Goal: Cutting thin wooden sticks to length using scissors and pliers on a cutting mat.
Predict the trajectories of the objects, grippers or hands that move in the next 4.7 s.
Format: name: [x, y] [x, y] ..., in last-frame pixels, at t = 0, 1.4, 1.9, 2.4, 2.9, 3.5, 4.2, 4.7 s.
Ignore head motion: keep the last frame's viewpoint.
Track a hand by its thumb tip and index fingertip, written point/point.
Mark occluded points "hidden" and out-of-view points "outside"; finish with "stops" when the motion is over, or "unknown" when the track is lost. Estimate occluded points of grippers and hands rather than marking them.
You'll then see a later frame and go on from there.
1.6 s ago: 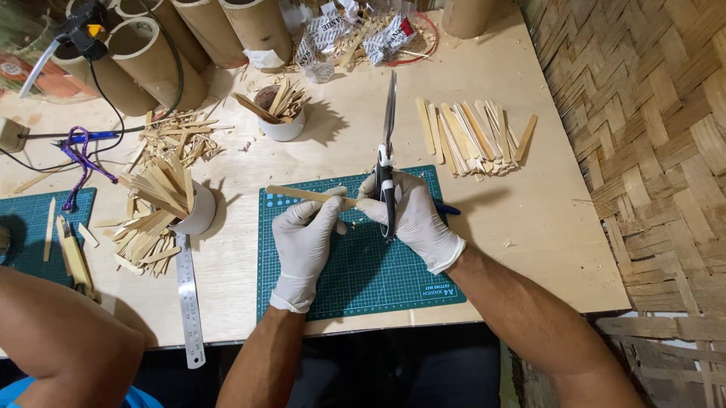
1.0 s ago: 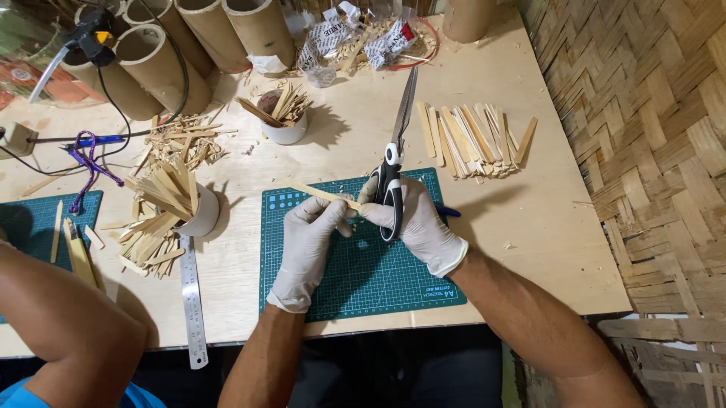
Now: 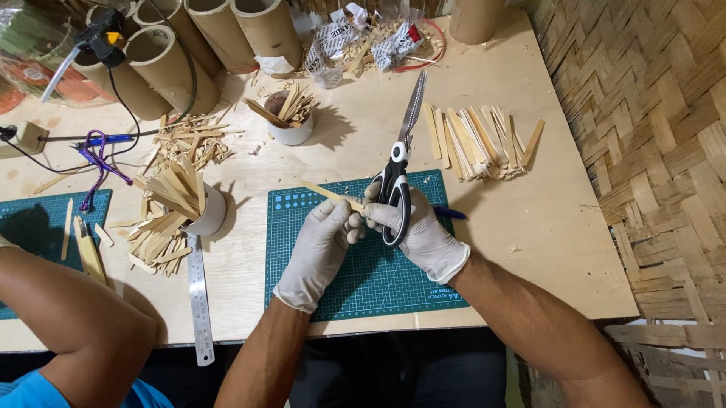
black and white scissors: [399, 153] [404, 184] [399, 186] [345, 203] [348, 210] stops
flat wooden craft stick: [336, 197] [334, 197] [335, 195] [283, 183] [279, 180] [278, 179] stops
left hand: [349, 201]/[359, 202] [346, 195]/[353, 207] [347, 192]/[353, 205] [300, 183]/[320, 192] [301, 185]/[317, 186] [299, 186]/[320, 191] [309, 184]/[326, 198] [315, 185]/[330, 203]
right hand: [359, 208]/[362, 194] [356, 206]/[367, 195] [350, 208]/[364, 199] [344, 244]/[354, 226] [342, 247]/[358, 248] [347, 253]/[356, 248] stops

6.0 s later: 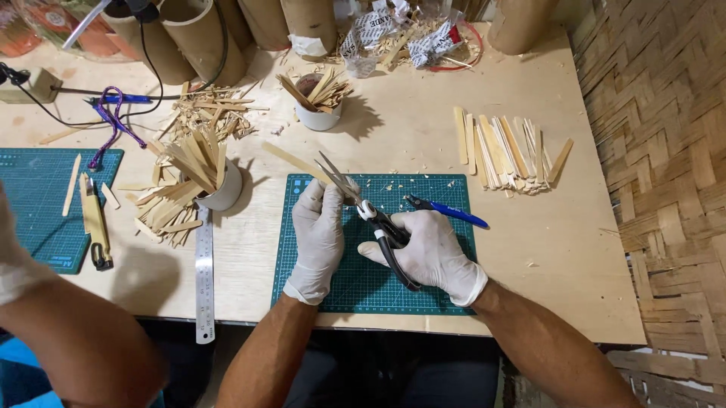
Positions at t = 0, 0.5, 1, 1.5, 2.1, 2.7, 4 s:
black and white scissors: [366, 211] [365, 210] [380, 208] stops
flat wooden craft stick: [302, 165] [301, 150] [307, 144] [335, 140] [338, 134] [352, 133] [350, 131]
left hand: [340, 175]/[353, 193] [337, 171]/[343, 185] [339, 177]/[344, 187] [363, 186]/[364, 198] [355, 181]/[359, 189] stops
right hand: [365, 243]/[395, 253] [356, 250]/[386, 245] [379, 251]/[391, 249] [384, 244]/[412, 254] [376, 242]/[398, 249] [382, 243]/[394, 248] [371, 243]/[394, 254]

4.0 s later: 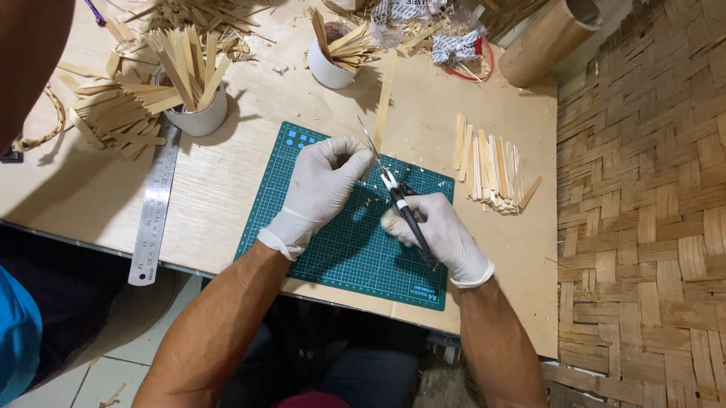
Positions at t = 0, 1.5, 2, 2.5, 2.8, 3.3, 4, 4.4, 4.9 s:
black and white scissors: [389, 181] [442, 138] [437, 137] [440, 139] [461, 135] [557, 242] [569, 276] [564, 273] [561, 270]
flat wooden craft stick: [385, 96] hidden [223, 121] [153, 63] [170, 60] hidden hidden hidden hidden
left hand: [375, 151]/[370, 164] [247, 145]/[233, 149] [215, 111]/[219, 111] [147, 60]/[147, 64] [156, 54]/[152, 51] [164, 97]/[147, 53] [486, 165]/[485, 165] [489, 164]/[482, 155] [464, 172]/[474, 162]
right hand: [372, 218]/[388, 235] [428, 165]/[437, 184] [424, 169]/[434, 181] [427, 169]/[438, 181] [435, 164]/[451, 179] [505, 254]/[517, 251] [526, 267]/[530, 272] [520, 266]/[523, 269] [519, 264]/[522, 269]

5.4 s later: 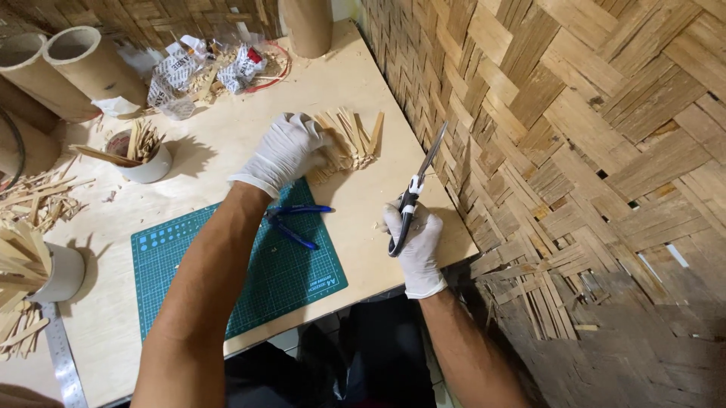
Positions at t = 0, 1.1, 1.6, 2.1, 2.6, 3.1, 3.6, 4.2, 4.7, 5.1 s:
black and white scissors: [415, 185] [405, 182] [312, 205] [247, 171] [212, 155] [185, 217] [200, 215] stops
flat wooden craft stick: hidden [279, 169] [197, 210] [196, 187] [157, 172] [100, 181] [99, 182] [102, 183] [105, 186] [111, 191]
left hand: [322, 159]/[312, 145] [284, 154]/[276, 148] [191, 195]/[185, 187] [200, 193]/[196, 187] [189, 190]/[195, 197] [132, 188]/[146, 199] [138, 188]/[152, 201] [145, 188]/[159, 204] [148, 191]/[160, 204] [151, 192]/[162, 204]
right hand: [379, 207]/[387, 207] [378, 211]/[389, 207] [284, 242]/[297, 224] [221, 216]/[231, 201] [203, 207]/[219, 204] [183, 254]/[207, 256] [201, 251]/[218, 250] [206, 251]/[223, 249] [205, 250]/[227, 250] [203, 247]/[233, 248]

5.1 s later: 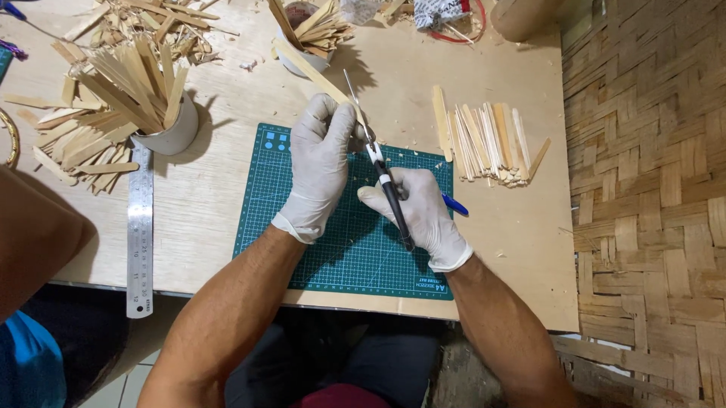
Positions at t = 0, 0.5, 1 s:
flat wooden craft stick: [316, 77] [310, 75] [327, 67]
left hand: [354, 104]/[355, 122] [351, 100]/[353, 124] [359, 103]/[356, 98]
right hand: [360, 189]/[382, 204] [361, 189]/[381, 204] [374, 191]/[383, 207]

